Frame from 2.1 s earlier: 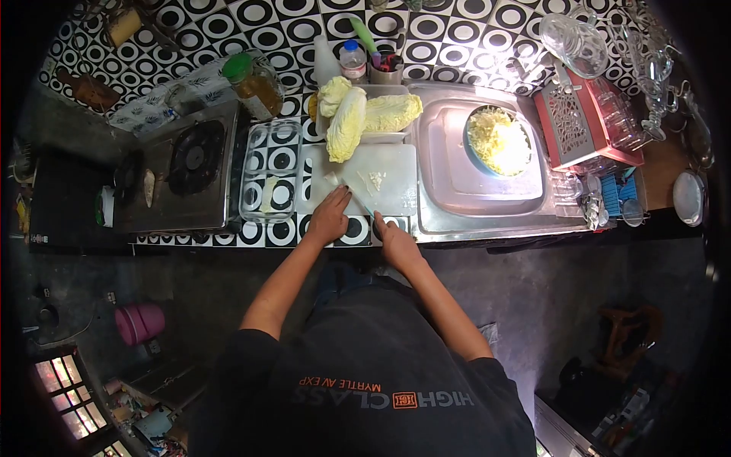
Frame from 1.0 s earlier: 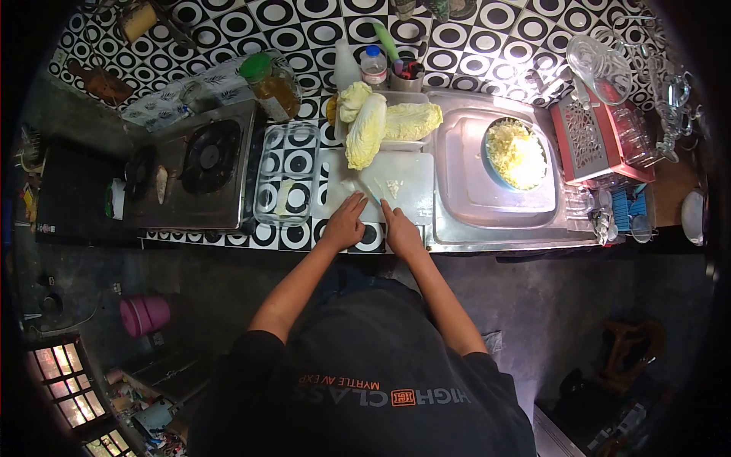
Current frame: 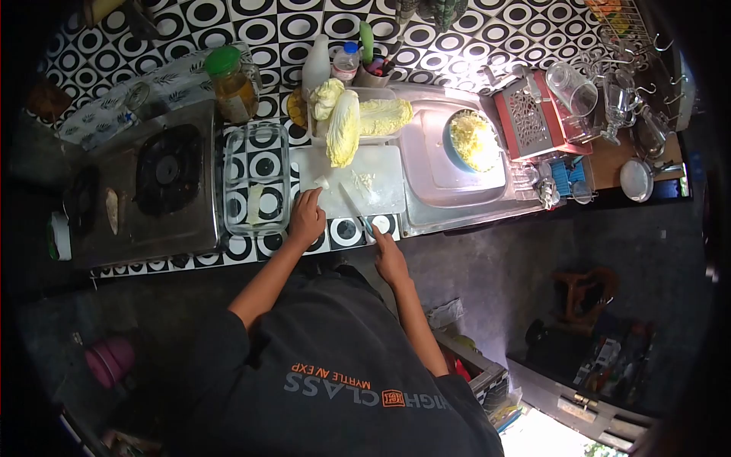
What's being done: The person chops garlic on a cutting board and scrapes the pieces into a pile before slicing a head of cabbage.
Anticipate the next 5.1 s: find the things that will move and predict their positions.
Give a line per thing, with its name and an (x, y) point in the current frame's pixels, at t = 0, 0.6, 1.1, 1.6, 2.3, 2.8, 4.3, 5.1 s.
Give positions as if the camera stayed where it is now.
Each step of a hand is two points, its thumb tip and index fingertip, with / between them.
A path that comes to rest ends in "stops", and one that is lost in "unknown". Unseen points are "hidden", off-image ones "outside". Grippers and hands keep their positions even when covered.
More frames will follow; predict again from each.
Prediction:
kitchen knife with light blue handle: (355, 209) (359, 204) (364, 204) (390, 206) (394, 212) (390, 217) (378, 216) (356, 220)
white garlic clove: (322, 183) (323, 185) (329, 187) (346, 200) (348, 198) (350, 197) (336, 199) (336, 201)
left hand: (318, 207)/(320, 187) (320, 195)/(318, 175) (330, 192)/(323, 182) (348, 205)/(348, 199) (356, 202)/(352, 198) (352, 203)/(346, 194) (339, 203)/(335, 194) (335, 205)/(334, 198)
right hand: (380, 252)/(375, 222) (382, 248)/(376, 220) (394, 234)/(384, 213) (412, 231)/(406, 213) (419, 233)/(410, 217) (415, 240)/(408, 223) (402, 250)/(399, 229) (374, 257)/(373, 235)

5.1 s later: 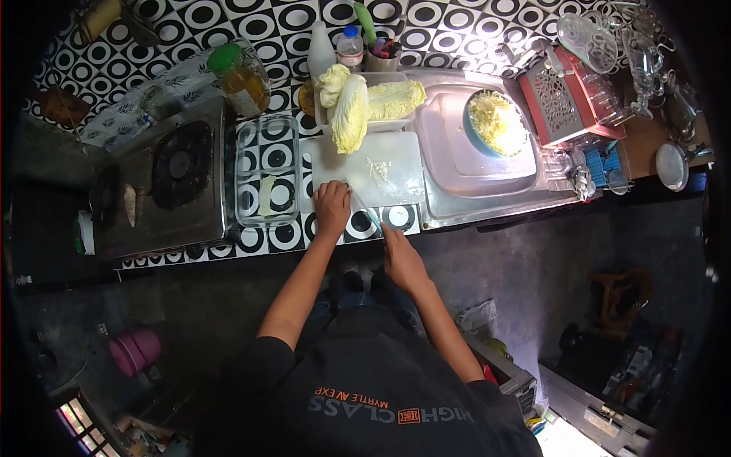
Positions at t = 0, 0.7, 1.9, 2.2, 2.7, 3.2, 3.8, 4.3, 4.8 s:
kitchen knife with light blue handle: (367, 210) (364, 207) (362, 201) (359, 197) (351, 184) (351, 173) (352, 185) (356, 195) (355, 195)
right hand: (387, 250)/(386, 225) (393, 252)/(382, 220) (391, 254)/(381, 220) (390, 249)/(378, 216) (376, 229)/(366, 195) (370, 206)/(360, 174) (383, 230)/(369, 195) (384, 237)/(372, 208) (383, 238)/(371, 208)

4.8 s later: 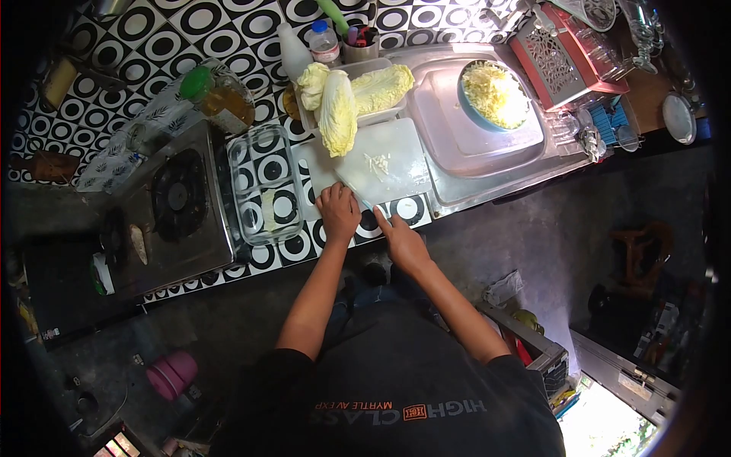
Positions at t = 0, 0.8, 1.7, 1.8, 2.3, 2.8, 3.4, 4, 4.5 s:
kitchen knife with light blue handle: (358, 195) (356, 193) (351, 189) (351, 188) (338, 178) (351, 171) (360, 191) (371, 181) (390, 171)
left hand: (352, 198)/(349, 193) (352, 196)/(349, 193) (352, 196)/(349, 191) (352, 196)/(348, 192) (352, 197)/(348, 193) (353, 197)/(348, 190) (350, 196)/(344, 189) (354, 193)/(352, 177) (419, 195)/(420, 166)
right hand: (393, 236)/(375, 207) (392, 237)/(373, 205) (382, 227)/(366, 193) (382, 227)/(365, 193) (368, 214)/(353, 182) (380, 203)/(363, 174) (390, 231)/(379, 203) (406, 205)/(400, 187) (438, 186)/(430, 171)

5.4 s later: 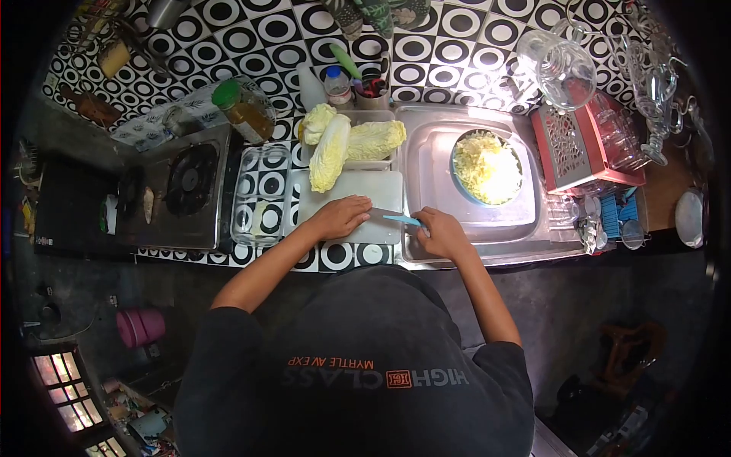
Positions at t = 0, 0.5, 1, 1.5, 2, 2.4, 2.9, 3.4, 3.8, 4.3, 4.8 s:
kitchen knife with light blue handle: (383, 214) (392, 213) (405, 205) (356, 230) (344, 233) (337, 231) (337, 229) (331, 224) (323, 217) stops
left hand: (366, 217)/(370, 206) (356, 208)/(357, 202) (340, 206)/(343, 195) (320, 225)/(318, 216) (325, 224)/(321, 220) stops
right hand: (420, 231)/(416, 219) (430, 227)/(425, 215) (442, 230)/(438, 220) (390, 255)/(384, 235) (376, 262)/(367, 241) (371, 269)/(355, 246) (377, 269)/(355, 241) (371, 262)/(348, 234) (361, 253)/(340, 226) (356, 249)/(335, 221) (351, 246)/(331, 218)

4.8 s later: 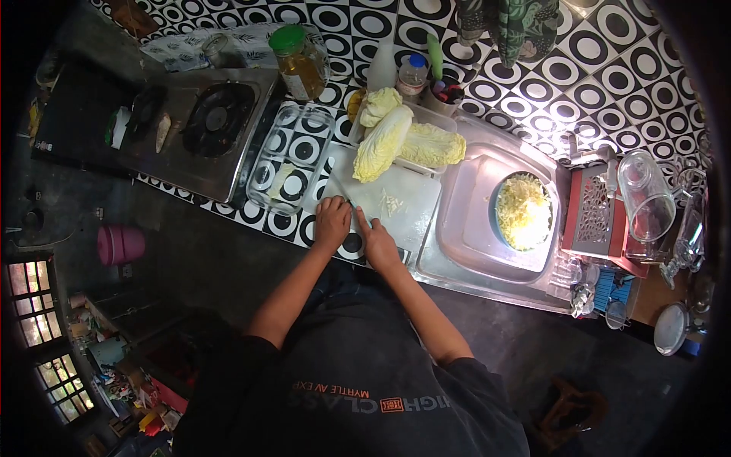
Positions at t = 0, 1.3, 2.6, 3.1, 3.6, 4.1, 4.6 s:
kitchen knife with light blue handle: (347, 199) (358, 201) (351, 214) stops
left hand: (351, 210)/(348, 207) (347, 211)/(346, 203) (342, 216)/(346, 205) stops
right hand: (369, 240)/(359, 207) (374, 248)/(373, 220) (359, 245)/(367, 241) (359, 244)/(364, 244) (358, 244)/(365, 247) (362, 243)/(368, 245) (363, 237)/(370, 241)

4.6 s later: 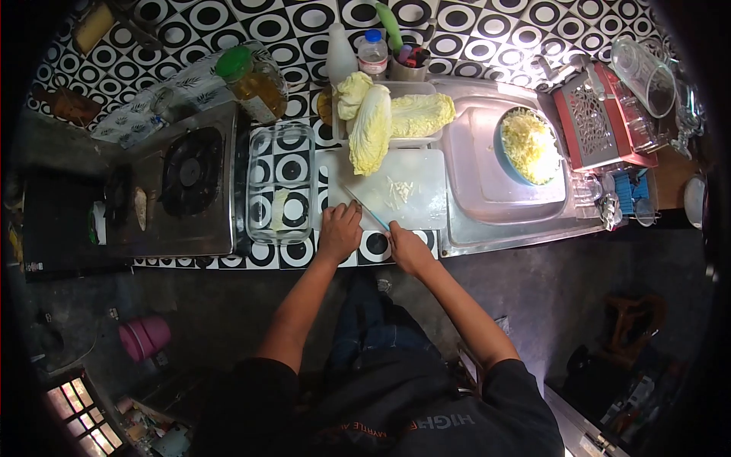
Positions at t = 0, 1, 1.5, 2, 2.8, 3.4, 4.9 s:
kitchen knife with light blue handle: (367, 211) (356, 201) (347, 193) (367, 204) (365, 214) (365, 215) (360, 207)
right hand: (387, 233)/(395, 234) (376, 226)/(383, 225) (372, 226)/(376, 219) (381, 226)/(387, 225) (387, 242)/(394, 238) (387, 245)/(393, 241) (381, 234)/(387, 232)

